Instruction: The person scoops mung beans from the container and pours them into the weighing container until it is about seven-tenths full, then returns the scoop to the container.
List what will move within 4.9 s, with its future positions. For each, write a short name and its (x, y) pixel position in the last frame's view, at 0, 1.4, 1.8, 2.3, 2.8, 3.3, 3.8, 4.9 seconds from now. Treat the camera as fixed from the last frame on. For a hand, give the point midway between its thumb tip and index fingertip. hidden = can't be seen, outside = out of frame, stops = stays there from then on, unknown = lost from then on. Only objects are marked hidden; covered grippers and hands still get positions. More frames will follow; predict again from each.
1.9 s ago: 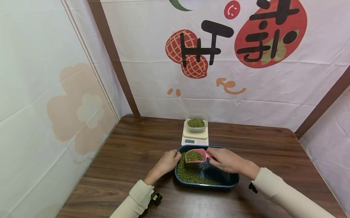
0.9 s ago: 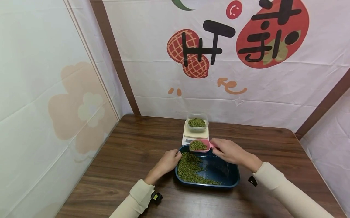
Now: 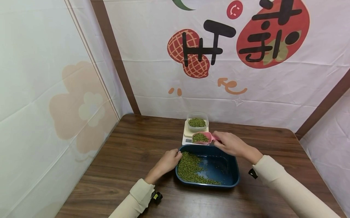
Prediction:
pink plastic scoop: (203, 138) (205, 126) (205, 124) (204, 122) (204, 121) (205, 120) stops
right hand: (206, 140) (207, 130) (207, 128) (206, 125) (206, 124) (206, 123) stops

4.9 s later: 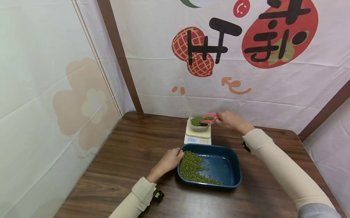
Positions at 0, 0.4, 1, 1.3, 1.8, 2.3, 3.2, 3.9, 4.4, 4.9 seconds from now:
pink plastic scoop: (209, 118) (210, 118) (211, 117) (211, 116) (212, 116) (212, 118) (209, 129) (206, 144) (203, 154) (200, 161)
right hand: (210, 121) (210, 120) (211, 119) (211, 118) (212, 118) (213, 119) (212, 132) (211, 146) (208, 155) (204, 162)

